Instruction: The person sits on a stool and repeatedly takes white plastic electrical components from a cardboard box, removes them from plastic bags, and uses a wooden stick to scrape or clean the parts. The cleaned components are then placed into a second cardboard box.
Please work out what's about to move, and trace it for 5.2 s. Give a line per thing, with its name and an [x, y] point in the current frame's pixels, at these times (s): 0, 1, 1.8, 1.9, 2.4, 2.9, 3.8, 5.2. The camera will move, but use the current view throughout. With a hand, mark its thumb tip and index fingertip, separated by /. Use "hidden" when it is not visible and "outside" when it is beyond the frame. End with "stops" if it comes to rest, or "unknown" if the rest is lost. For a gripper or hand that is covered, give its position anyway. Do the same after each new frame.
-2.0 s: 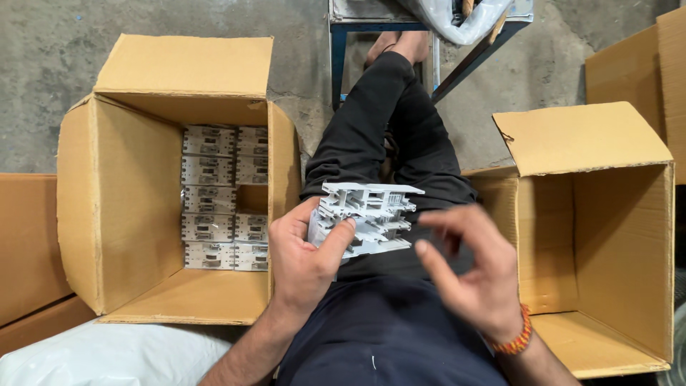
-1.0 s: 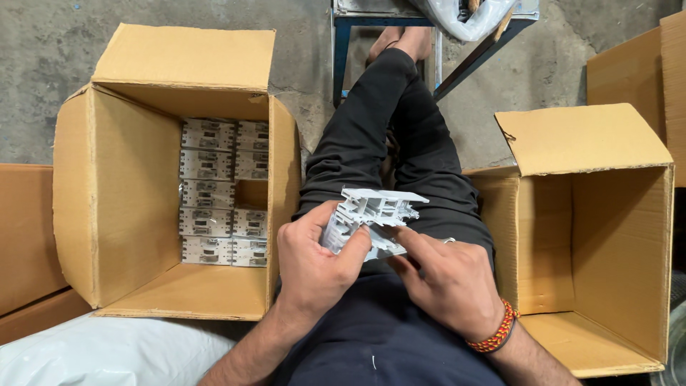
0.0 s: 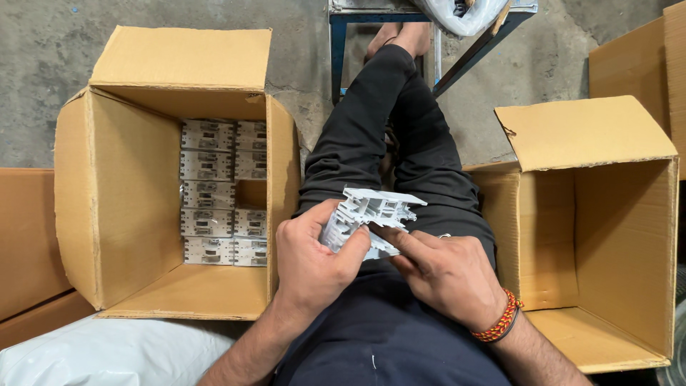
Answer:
white plastic breaker housing: [372, 221] [372, 222] [380, 228] [382, 229] [394, 223] [439, 242] [384, 214] [364, 188]
small clear plastic bag: [332, 234] [335, 235] [321, 227] [322, 227] [347, 263] [345, 218] [368, 264] [359, 238]
left hand: [361, 225]/[362, 215] [363, 226]/[364, 216] [350, 224]/[357, 223] [350, 224]/[357, 223] [346, 200]/[370, 207] [312, 210]/[337, 171] [384, 239]/[396, 205] [364, 213]/[380, 184]
right hand: [397, 262]/[380, 225] [397, 264]/[387, 231] [412, 279]/[423, 240] [417, 277]/[429, 239] [433, 261]/[425, 247] [437, 250]/[438, 202] [444, 72]/[439, 53] [404, 204]/[402, 197]

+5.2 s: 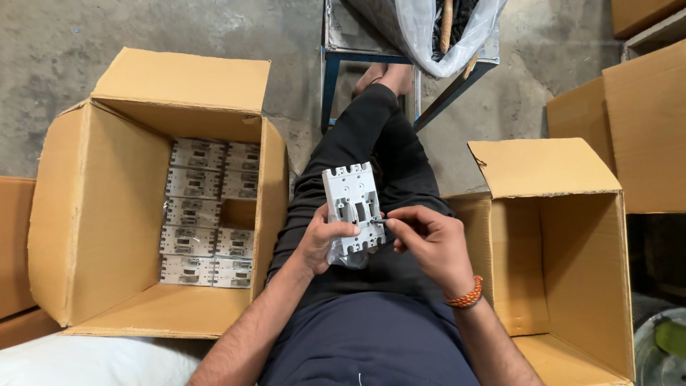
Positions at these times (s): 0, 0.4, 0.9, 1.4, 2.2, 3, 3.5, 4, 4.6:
white plastic breaker housing: [355, 208] [357, 211] [359, 213] [352, 209] [358, 208] [382, 217] [369, 214] [364, 209] [396, 242]
small clear plastic bag: [348, 255] [351, 257] [351, 261] [346, 257] [352, 254] [363, 262] [361, 257] [359, 256] [378, 279]
pointed wooden tool: [446, 25] [446, 25] [446, 25] [463, 108] [408, 236] [411, 249] [425, 249] [482, 61] [464, 3]
left hand: [354, 231]/[369, 205] [357, 236]/[366, 211] [356, 234]/[376, 209] [352, 232]/[370, 204] [363, 233]/[370, 206] [375, 246]/[385, 215] [371, 241]/[379, 209] [364, 235]/[380, 203] [389, 269]/[401, 205]
right hand: [392, 223]/[390, 218] [380, 232]/[379, 225] [453, 42]/[459, 43] [467, 114]/[457, 105] [410, 244]/[409, 228] [418, 249]/[410, 263] [438, 253]/[419, 252] [467, 92]/[484, 45] [413, 240]/[401, 193]

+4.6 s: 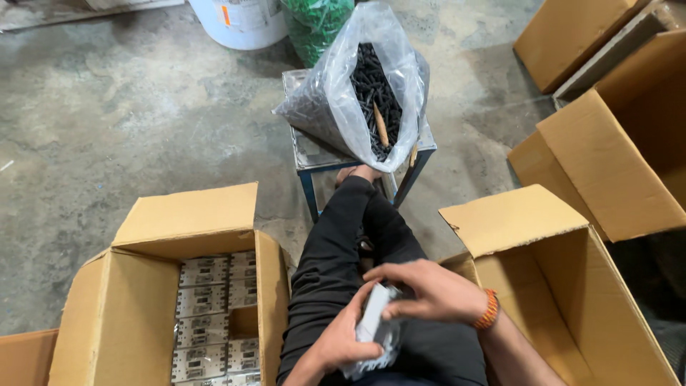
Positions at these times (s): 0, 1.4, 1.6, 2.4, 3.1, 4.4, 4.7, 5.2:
white plastic breaker housing: [375, 322] [382, 322] [400, 316] [366, 324] [398, 292] [360, 292] [352, 302] [362, 307]
small clear plastic bag: [370, 362] [345, 318] [348, 305] [320, 293] [310, 274] [294, 275] [290, 266] [285, 257]
left hand: [377, 350]/[378, 283] [324, 285]/[342, 282] [313, 276]/[323, 279] [298, 283]/[293, 285] [310, 282]/[306, 274] [320, 273]/[316, 270] [322, 273]/[317, 276] [327, 279]/[322, 281]
right hand: [383, 318]/[365, 276] [379, 332]/[364, 307] [389, 319]/[378, 295] [367, 340]/[356, 306] [426, 316]/[428, 272] [385, 318]/[390, 290] [377, 334]/[371, 300] [384, 320]/[385, 287]

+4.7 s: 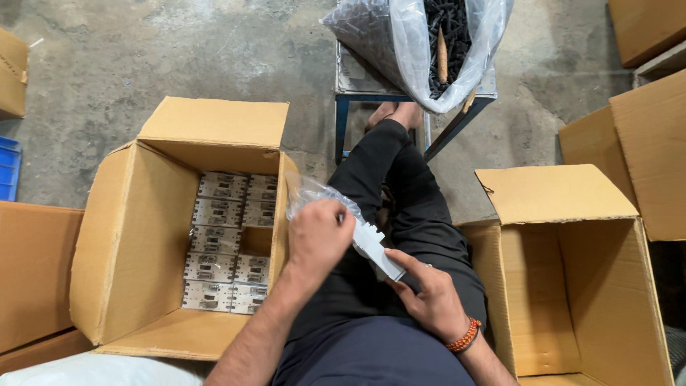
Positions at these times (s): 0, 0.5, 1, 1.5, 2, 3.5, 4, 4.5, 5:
white plastic breaker housing: [374, 247] [386, 253] [385, 245] [393, 230] [432, 254] [476, 248] [528, 234] [530, 224] [536, 241]
small clear plastic bag: [318, 198] [318, 187] [315, 201] [346, 207] [432, 248] [475, 247] [528, 234] [530, 224] [536, 241]
left hand: [350, 212]/[344, 214] [357, 218]/[352, 219] [357, 231]/[355, 225] [387, 239]/[385, 229] [408, 245]/[409, 238] [376, 270]/[374, 241] [369, 253]/[363, 235] [381, 260]/[376, 237] [244, 223]/[244, 217]
right hand: [394, 282]/[395, 248] [406, 270]/[413, 239] [405, 264]/[413, 239] [416, 264]/[430, 228] [465, 267]/[485, 235] [495, 258]/[495, 242] [548, 234]/[550, 238] [501, 237]/[528, 232] [510, 206]/[509, 207]

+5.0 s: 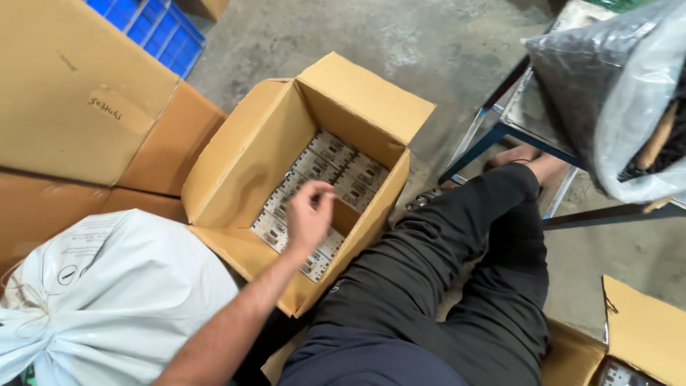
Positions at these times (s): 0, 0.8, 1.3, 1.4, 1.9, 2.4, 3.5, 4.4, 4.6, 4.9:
white plastic breaker housing: hidden [305, 207] [401, 282] [415, 304] [465, 308] [437, 296] [436, 290] [443, 306] [445, 307] [451, 310]
small clear plastic bag: hidden [306, 204] [399, 273] [414, 294] [474, 302] [463, 309] [456, 300] [462, 316] [463, 317] [469, 316]
left hand: [331, 198]/[333, 193] [314, 212]/[308, 202] [401, 260]/[404, 237] [402, 250]/[405, 232] [414, 277]/[434, 256] [414, 270]/[421, 251] [410, 240]/[422, 248] [412, 234]/[436, 254] [414, 234]/[433, 254] [416, 237]/[418, 240]
right hand: [605, 313]/[603, 313] [523, 310]/[526, 305] [402, 300]/[410, 270] [412, 314]/[421, 282] [441, 315]/[459, 282] [497, 349]/[516, 343] [498, 371]/[498, 358] [474, 332]/[476, 318] [475, 331]/[478, 321] [482, 339]/[484, 315]

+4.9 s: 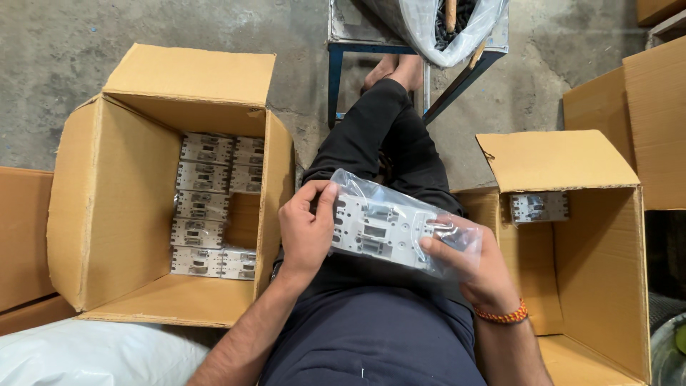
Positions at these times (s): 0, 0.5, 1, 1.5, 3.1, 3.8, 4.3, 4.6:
white plastic breaker housing: [381, 231] [425, 217] [404, 231] [395, 239] [387, 171] [360, 185] stops
small clear plastic bag: [397, 227] [338, 195] [321, 208] [354, 276] [372, 198] [365, 236] stops
small black pin: hidden hidden hidden hidden [515, 58] [402, 206] [390, 196] [380, 195]
left hand: [333, 185]/[337, 187] [277, 166]/[284, 166] [263, 160]/[269, 162] [365, 237]/[390, 230] [382, 206]/[383, 171] [367, 224]/[367, 186] [366, 219]/[365, 180] [365, 220]/[363, 181]
right hand: [426, 244]/[420, 223] [472, 230]/[466, 211] [453, 225]/[435, 211] [432, 202]/[413, 197] [520, 8]/[507, 18] [420, 213]/[412, 202] [399, 201]/[398, 192] [389, 200]/[390, 191]

